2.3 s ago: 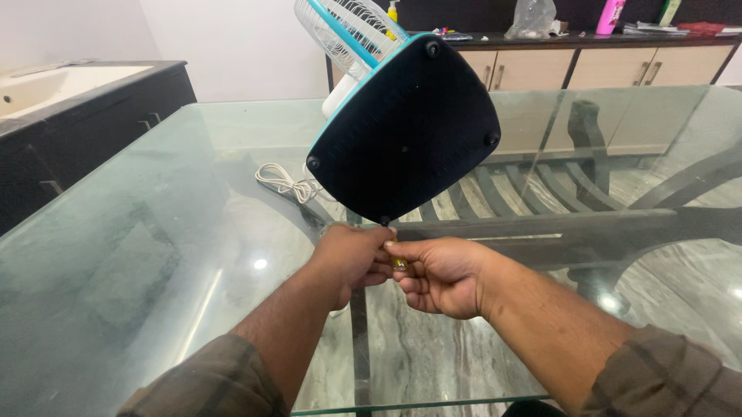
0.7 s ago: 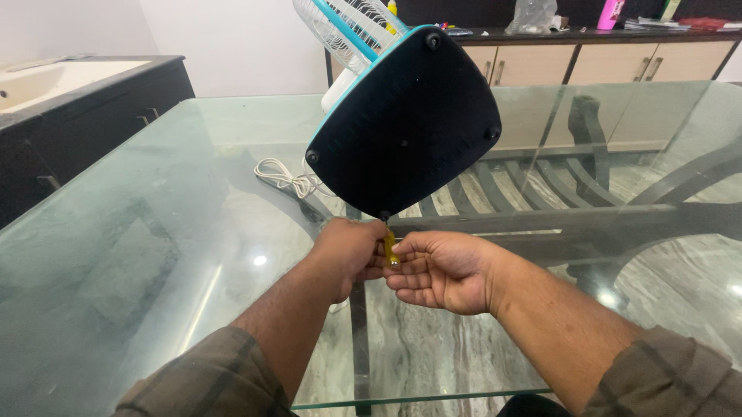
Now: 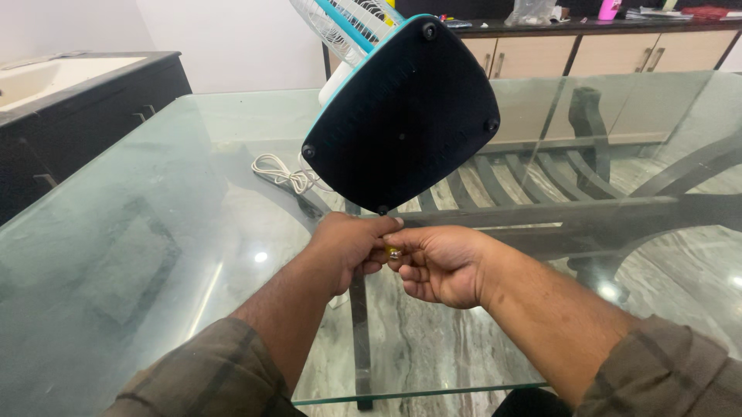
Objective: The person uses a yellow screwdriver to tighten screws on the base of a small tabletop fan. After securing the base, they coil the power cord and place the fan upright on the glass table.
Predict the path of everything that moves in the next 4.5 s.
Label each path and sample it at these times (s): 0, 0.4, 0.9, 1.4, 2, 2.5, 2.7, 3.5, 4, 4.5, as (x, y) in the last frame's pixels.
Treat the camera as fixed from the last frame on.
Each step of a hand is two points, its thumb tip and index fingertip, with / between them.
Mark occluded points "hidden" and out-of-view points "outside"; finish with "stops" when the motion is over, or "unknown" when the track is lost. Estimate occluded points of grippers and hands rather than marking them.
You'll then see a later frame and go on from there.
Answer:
right hand: (387, 232)/(383, 257) (390, 231)/(378, 256) (396, 240)/(384, 257) (390, 233)/(388, 251) (405, 240)/(385, 255) (396, 240)/(380, 259) (402, 236)/(381, 256) (386, 241)/(381, 264) stops

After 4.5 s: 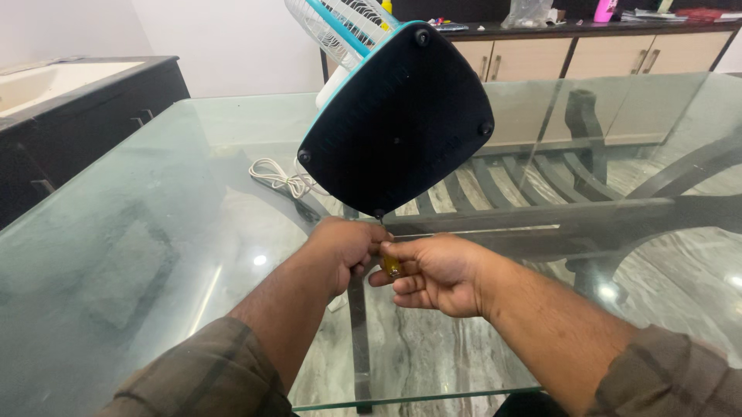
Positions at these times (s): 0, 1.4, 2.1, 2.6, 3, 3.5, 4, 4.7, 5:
yellow screwdriver: (388, 257) (390, 252) (388, 247) (464, 202) (492, 198) (484, 206) (486, 185) stops
left hand: (387, 233)/(387, 242) (390, 228)/(384, 241) (391, 218)/(384, 248) (383, 215)/(378, 240) (427, 203)/(425, 218) (484, 209)/(491, 223) (490, 180)/(494, 201) (483, 158)/(498, 177) (484, 160)/(492, 184)
right hand: (389, 242)/(375, 262) (381, 243)/(372, 265) (392, 245)/(376, 271) (475, 213)/(456, 228) (499, 213)/(477, 222) (490, 222)/(472, 242) (494, 193)/(474, 213) (498, 174)/(480, 188) (497, 175)/(480, 195)

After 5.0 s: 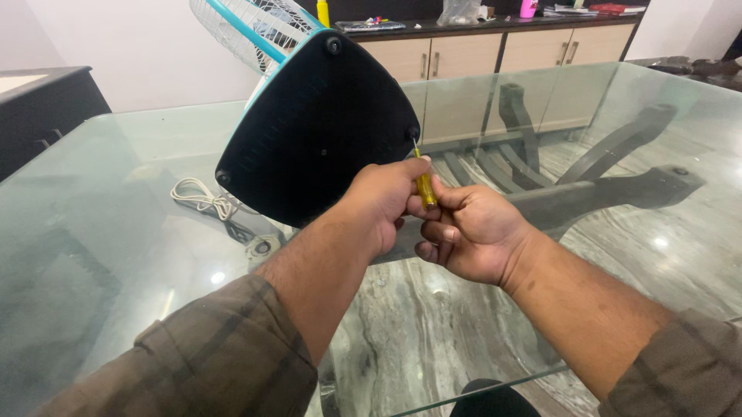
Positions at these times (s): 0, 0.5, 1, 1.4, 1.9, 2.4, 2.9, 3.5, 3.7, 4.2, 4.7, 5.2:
yellow screwdriver: (423, 181) (418, 192) (361, 173) (342, 101) (347, 95) (345, 101) (348, 101) (349, 88) (349, 84) (333, 134) (263, 235) (252, 232)
left hand: (422, 160)/(431, 184) (429, 173)/(431, 199) (370, 158)/(385, 174) (348, 88)/(366, 110) (355, 76)/(360, 105) (358, 77)/(356, 107) (359, 74)/(359, 106) (342, 64)/(359, 90) (351, 54)/(345, 86) (340, 110)/(356, 132) (270, 213)/(280, 219) (261, 208)/(276, 207)
right hand: (435, 174)/(420, 195) (426, 196)/(412, 216) (369, 178)/(354, 200) (362, 103)/(341, 138) (368, 90)/(340, 120) (350, 93)/(335, 122) (356, 91)/(342, 123) (362, 71)/(342, 99) (367, 72)/(347, 95) (351, 100)/(321, 165) (280, 237)/(270, 256) (269, 231)/(256, 254)

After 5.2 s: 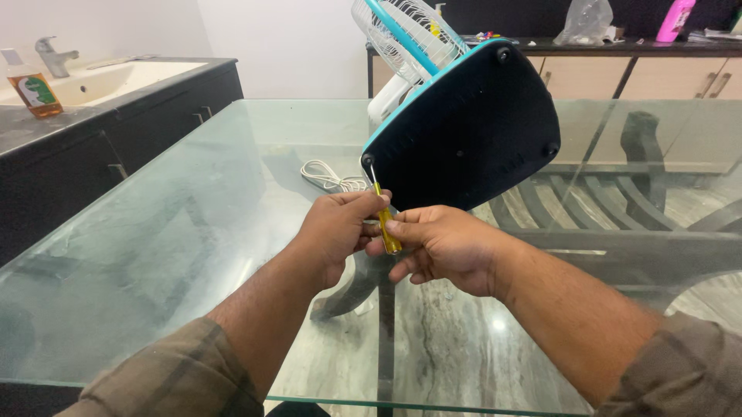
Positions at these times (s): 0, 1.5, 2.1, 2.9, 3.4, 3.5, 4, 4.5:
yellow screwdriver: (385, 215) (351, 210) (376, 219) (524, 235) (271, 222) (263, 226) (259, 241) (259, 241)
teal and white tabletop fan: (449, 117) (438, 122) (490, 118) (540, 144) (530, 140) stops
white power cord with plug: (334, 180) (334, 180) (334, 180) (334, 180) (405, 219) (400, 217) (427, 234) (426, 239)
left hand: (381, 197)/(391, 200) (358, 183)/(359, 192) (377, 177)/(388, 188) (525, 215)/(526, 237) (281, 229)/(273, 223) (275, 233)/(261, 223) (425, 235)/(415, 235) (414, 244)/(406, 249)
right hand: (389, 219)/(372, 237) (504, 121)/(495, 90) (574, 108)/(569, 84) (567, 164)/(657, 141) (430, 229)/(432, 200) (430, 228)/(433, 210) (429, 245)/(430, 235) (424, 249)/(429, 241)

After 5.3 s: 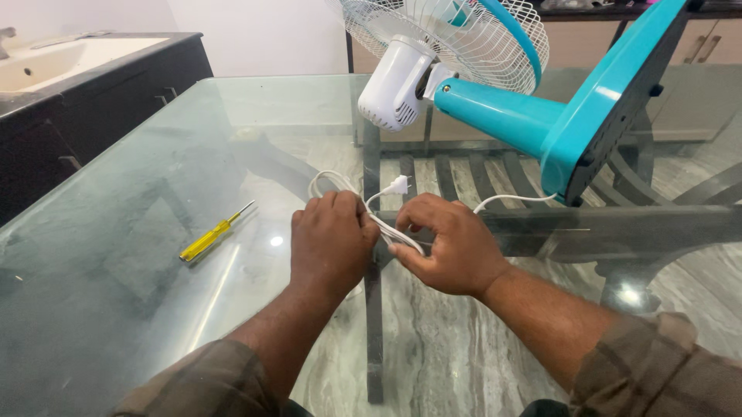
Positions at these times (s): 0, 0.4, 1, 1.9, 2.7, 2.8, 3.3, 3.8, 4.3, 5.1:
white power cord with plug: (386, 228) (395, 226) (398, 224) (398, 228) (391, 219) (390, 220) (393, 232) (396, 217) (395, 227) (396, 210)
left hand: (367, 215)/(357, 214) (381, 227)/(378, 194) (375, 219)/(359, 214) (391, 236)/(379, 233) (363, 215)/(350, 211) (360, 214)/(351, 206) (365, 217)/(355, 221) (339, 203)/(324, 205) (381, 215)/(365, 213) (351, 200)/(342, 203)
right hand: (396, 245)/(404, 233) (398, 240)/(397, 243) (421, 233)/(420, 229) (408, 232)/(415, 231) (409, 227)/(419, 233) (408, 228)/(419, 234) (419, 237)/(413, 247) (430, 227)/(423, 216) (391, 229)/(398, 226) (406, 212)/(415, 210)

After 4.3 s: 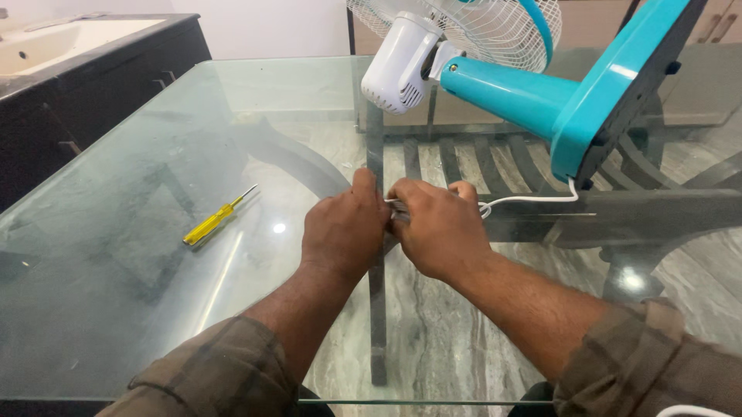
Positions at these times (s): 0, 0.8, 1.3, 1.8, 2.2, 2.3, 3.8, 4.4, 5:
white power cord with plug: (397, 208) (398, 191) (397, 203) (389, 201) (408, 192) (407, 192) (479, 213) (442, 217) (450, 240)
left hand: (382, 197)/(366, 196) (352, 182)/(343, 185) (378, 197)/(373, 194) (355, 188)/(350, 195) (378, 202)/(370, 200) (376, 203)/(370, 204) (350, 187)/(343, 196) (371, 188)/(363, 176) (389, 192)/(375, 189)
right hand: (392, 211)/(400, 209) (408, 194)/(417, 192) (405, 208)/(401, 198) (406, 206)/(402, 200) (424, 191)/(428, 183) (424, 188)/(430, 183) (398, 213)/(392, 211) (429, 166)/(416, 190) (387, 197)/(397, 221)

